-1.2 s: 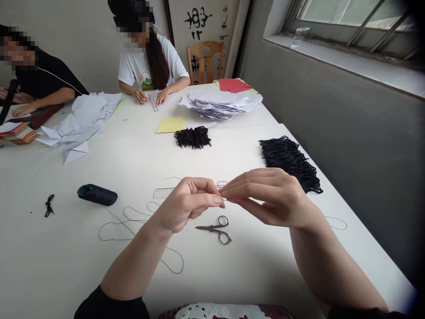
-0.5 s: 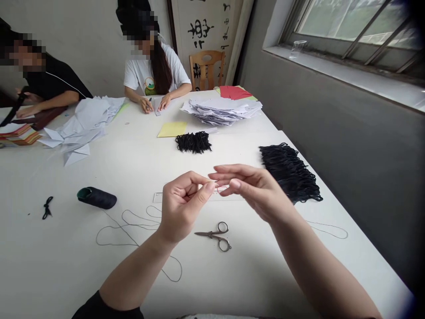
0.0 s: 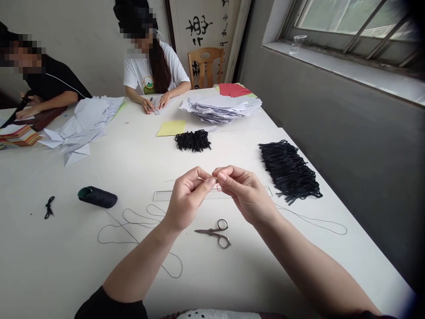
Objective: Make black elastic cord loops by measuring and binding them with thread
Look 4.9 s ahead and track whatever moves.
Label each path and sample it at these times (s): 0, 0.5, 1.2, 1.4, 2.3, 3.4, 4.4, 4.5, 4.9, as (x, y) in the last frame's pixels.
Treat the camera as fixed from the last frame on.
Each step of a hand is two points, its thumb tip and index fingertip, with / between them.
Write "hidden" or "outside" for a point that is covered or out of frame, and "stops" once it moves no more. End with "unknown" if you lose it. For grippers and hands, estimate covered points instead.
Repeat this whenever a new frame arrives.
long thin black thread: (151, 218) (176, 209) (201, 200) (206, 209) (210, 201) (197, 213) (203, 185) (202, 188) (199, 190)
left hand: (216, 177)/(210, 190) (151, 210)/(153, 196) (194, 213)/(190, 219) (163, 240)/(161, 239) (206, 211)/(203, 215) (189, 195)/(187, 185) (194, 197)/(191, 201) (194, 200)/(190, 203) (192, 203)/(190, 207)

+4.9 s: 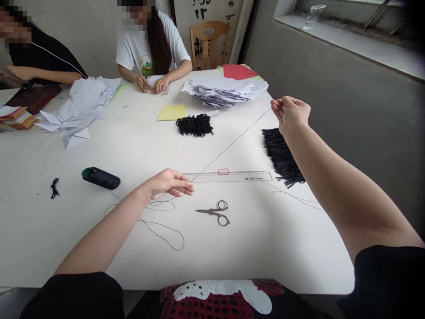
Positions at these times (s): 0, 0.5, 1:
left hand: (194, 183)/(192, 188) (192, 184)/(191, 188) (188, 177)/(186, 181)
right hand: (281, 94)/(283, 99) (286, 91)/(285, 90) (253, 125)/(251, 126)

